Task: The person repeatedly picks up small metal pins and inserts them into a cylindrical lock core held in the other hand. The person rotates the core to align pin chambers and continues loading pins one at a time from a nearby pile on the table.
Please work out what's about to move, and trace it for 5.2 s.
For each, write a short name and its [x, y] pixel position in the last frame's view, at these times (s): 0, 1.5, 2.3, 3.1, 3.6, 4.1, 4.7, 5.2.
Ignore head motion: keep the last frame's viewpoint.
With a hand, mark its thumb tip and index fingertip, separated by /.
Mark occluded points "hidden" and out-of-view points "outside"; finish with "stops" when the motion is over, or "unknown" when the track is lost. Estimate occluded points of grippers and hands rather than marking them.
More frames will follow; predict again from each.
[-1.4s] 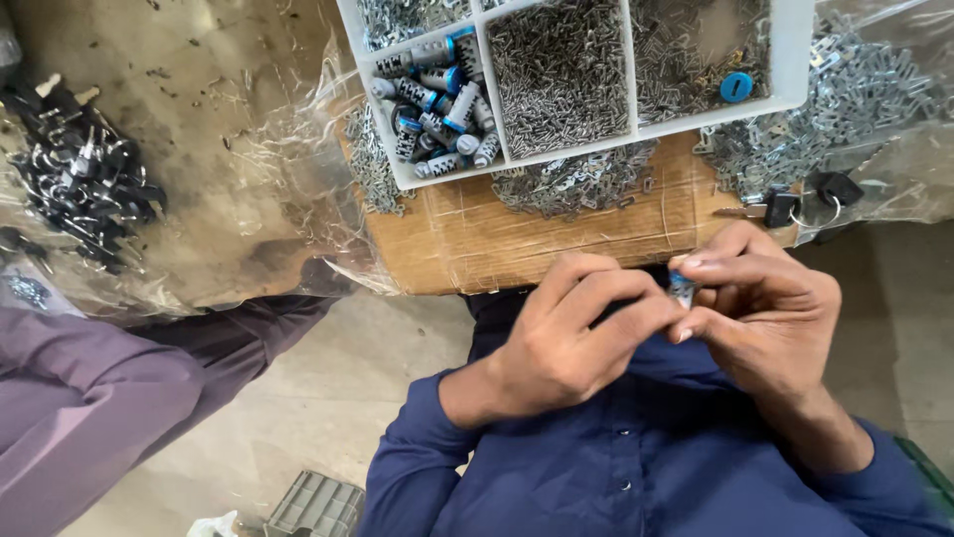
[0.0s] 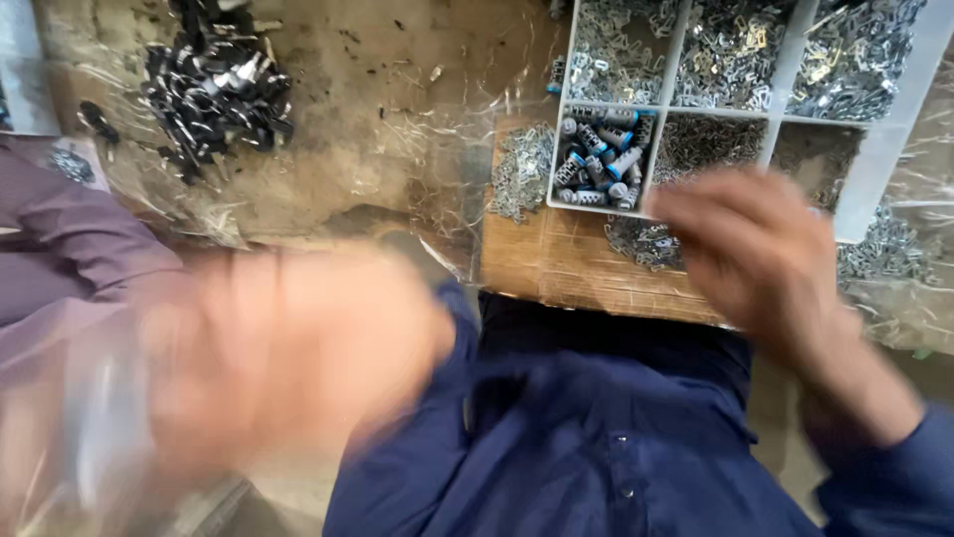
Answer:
grey lock core with blue cap: hidden [743, 136] [756, 145] [757, 148] [758, 157] [751, 183] [765, 149] [759, 155]
left hand: [533, 230]/[532, 189] [704, 132]/[706, 111] [743, 135]/[729, 128] [731, 147]/[719, 140] [731, 152]/[719, 145] [746, 181]/[723, 152] [742, 147]/[736, 129] [742, 146]/[729, 135]
right hand: [667, 223]/[651, 208] [724, 157]/[765, 117] [725, 163]/[778, 131] [739, 167]/[777, 141] [741, 162]/[786, 143] [734, 187]/[775, 163] [744, 167]/[787, 133] [744, 170]/[783, 139]

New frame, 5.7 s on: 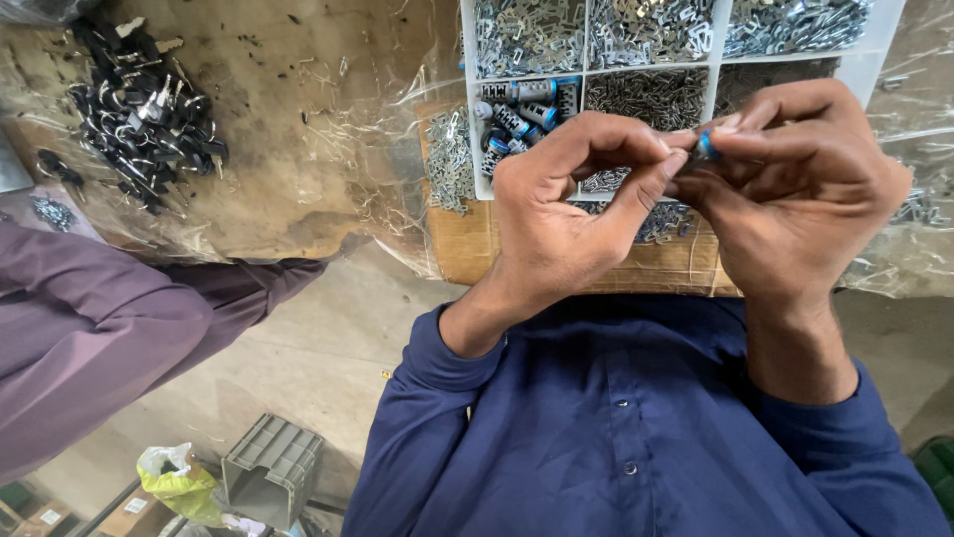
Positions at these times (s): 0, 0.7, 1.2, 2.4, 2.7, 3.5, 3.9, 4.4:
grey lock core with blue cap: [702, 149] [707, 126] [703, 135] [892, 403] [845, 369] [887, 315] [677, 347] [600, 353]
left hand: [670, 161]/[656, 159] [656, 133]/[656, 117] [661, 142]/[648, 135] [907, 232]/outside unknown
right hand: [674, 166]/[719, 136] [690, 152]/[738, 114] [683, 153]/[740, 118] [858, 405]/[918, 400] [821, 384]/[874, 365] [843, 331]/[917, 306] [662, 359]/[687, 332] [595, 368]/[603, 342]

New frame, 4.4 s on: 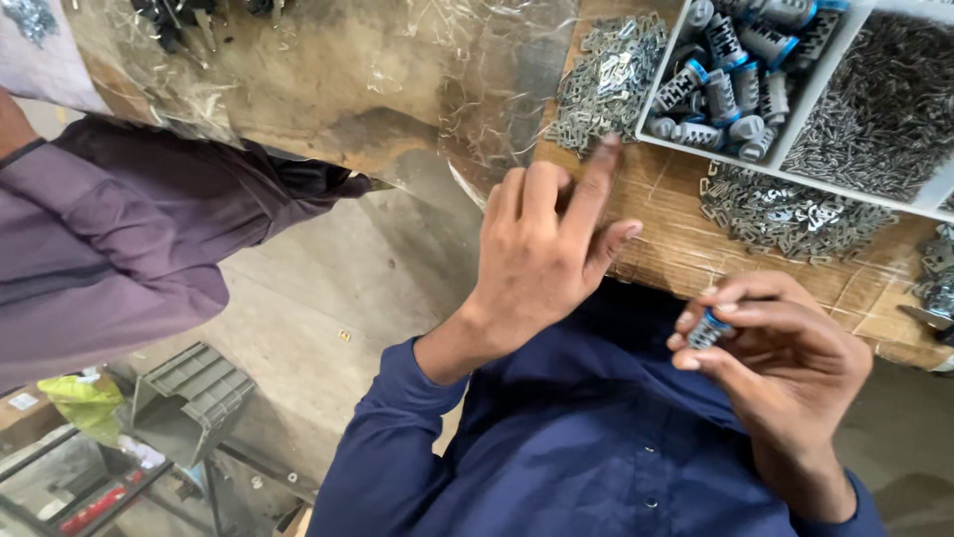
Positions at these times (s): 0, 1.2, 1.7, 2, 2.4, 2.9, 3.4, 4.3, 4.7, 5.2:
grey lock core with blue cap: [707, 330] [649, 349] [729, 350] [781, 339] [732, 344] [712, 341] [764, 352] [723, 367] [747, 349] [749, 342]
left hand: [630, 228]/[607, 147] [665, 356]/[675, 312] [635, 274]/[645, 261] [715, 318]/[742, 307] [737, 336]/[753, 329] [715, 334]/[742, 333] [707, 305]/[728, 273] [730, 370]/[746, 324] [663, 309]/[689, 300] [729, 348]/[774, 347]
right hand: [694, 347]/[715, 318] [658, 368]/[670, 327] [720, 368]/[749, 326] [762, 359]/[804, 323] [719, 363]/[754, 323] [698, 361]/[728, 320] [742, 373]/[775, 341] [717, 387]/[740, 352] [736, 369]/[765, 333] [738, 364]/[768, 326]

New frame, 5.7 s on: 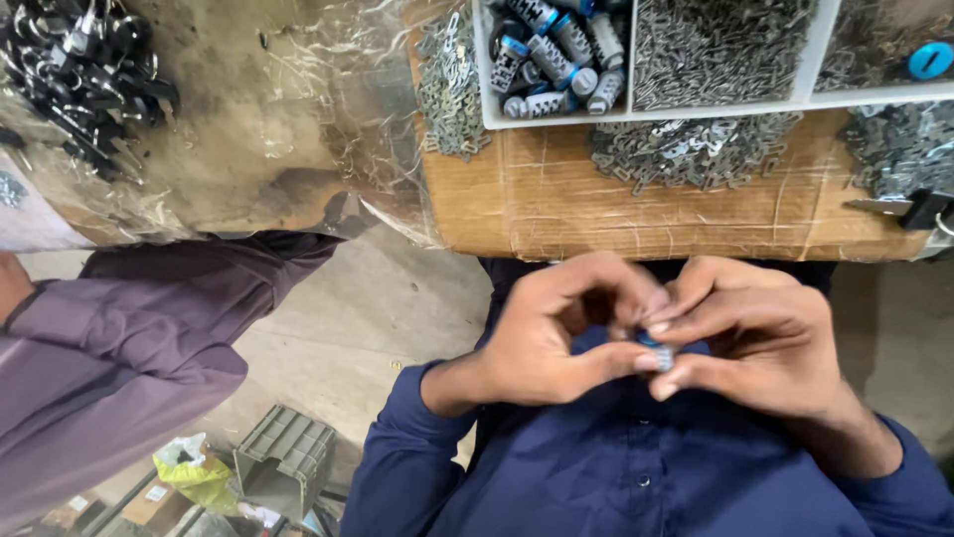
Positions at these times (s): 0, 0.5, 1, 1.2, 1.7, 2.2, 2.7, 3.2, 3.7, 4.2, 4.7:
grey lock core with blue cap: [656, 351] [728, 300] [719, 347] [837, 318] [778, 298] [725, 290] [720, 292] [831, 292] outside [631, 304] [610, 461]
black-headed keys on a ring: [929, 212] [929, 212] [929, 212] [929, 212] [929, 212] [929, 212] [929, 212] [929, 212] [811, 314] [573, 302] [540, 500]
left hand: [644, 322]/[667, 302] [617, 284]/[635, 278] [721, 352]/[747, 319] [800, 272]/[833, 209] [662, 267]/[706, 245] [620, 256]/[625, 242] [696, 304]/[723, 297] [792, 341]/[802, 288] [768, 311]/[782, 250] [584, 308]/[555, 292] [377, 269]/[345, 284]
right hand: [670, 354]/[673, 309] [717, 324]/[741, 276] [725, 355]/[746, 314] [809, 349]/[846, 301] [766, 319]/[796, 279] [716, 311]/[739, 266] [716, 316]/[738, 269] [765, 332]/[783, 290] [839, 296]/[857, 277] [651, 290]/[656, 287] [680, 347]/[735, 253]

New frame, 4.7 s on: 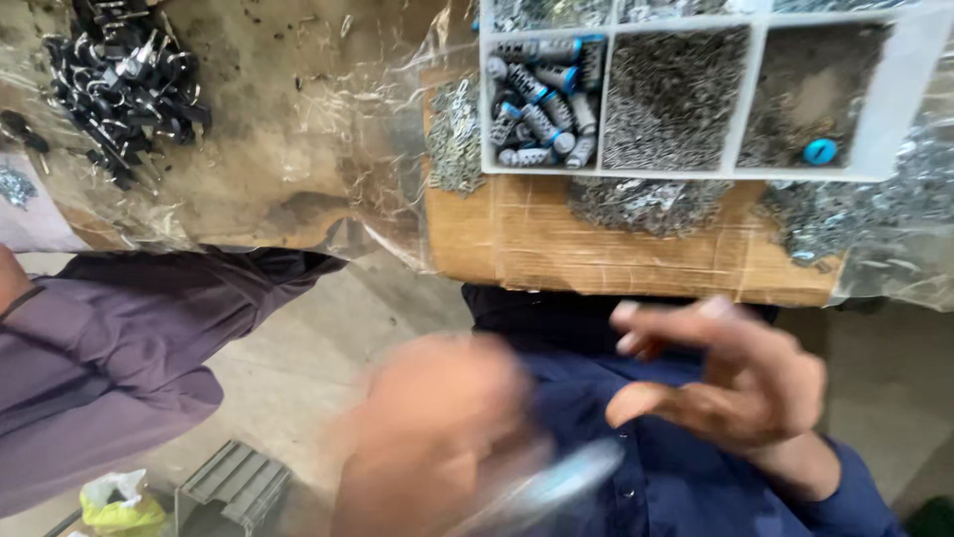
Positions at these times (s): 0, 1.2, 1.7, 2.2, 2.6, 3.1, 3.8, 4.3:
grey lock core with blue cap: hidden [751, 64] [754, 103] [734, 116] [753, 118] [757, 124] [744, 132] [767, 94]
left hand: [392, 288]/[365, 297] [682, 93]/[681, 68] [722, 104]/[717, 85] [704, 124]/[701, 102] [714, 118]/[709, 105] [719, 113]/[693, 102] [723, 130]/[683, 125] [723, 106]/[709, 80]
right hand: [648, 374]/[692, 295] [771, 62]/[780, 29] [731, 136]/[797, 79] [728, 144]/[763, 108] [733, 139]/[796, 85] [731, 146]/[789, 91] [727, 156]/[785, 108] [753, 142]/[818, 71]

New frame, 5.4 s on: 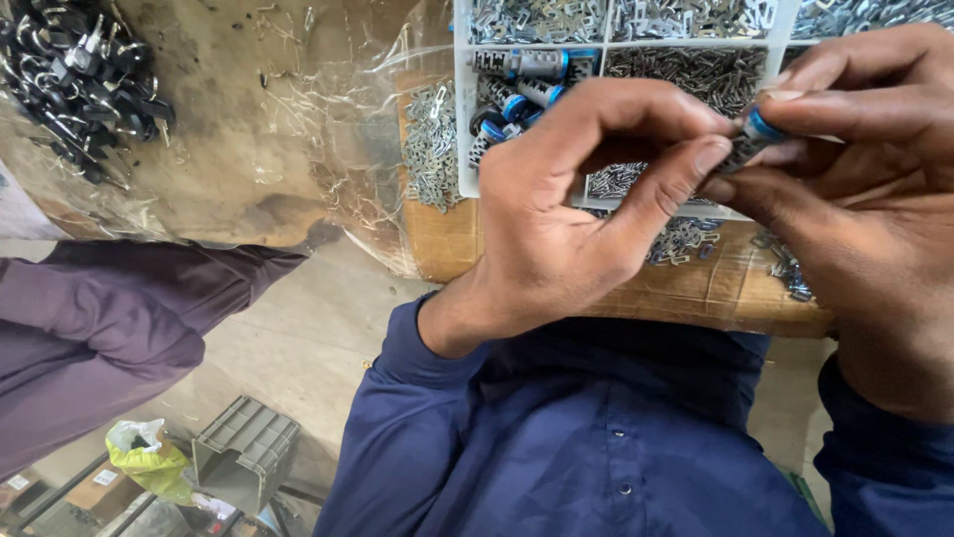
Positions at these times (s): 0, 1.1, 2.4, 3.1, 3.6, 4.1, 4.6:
grey lock core with blue cap: [750, 137] hidden [732, 135] [742, 134] [731, 144] [722, 151] [755, 102]
left hand: [708, 149]/[684, 131] [706, 213]/[670, 161] [704, 142]/[689, 129] [691, 150]/[678, 139] [687, 163]/[665, 162] [676, 173]/[655, 165] [671, 115]/[664, 106]
right hand: [720, 172]/[783, 104] [689, 206]/[701, 181] [716, 158]/[762, 116] [720, 154]/[779, 111] [721, 167]/[765, 127] [714, 172]/[744, 144] [734, 135]/[802, 76]

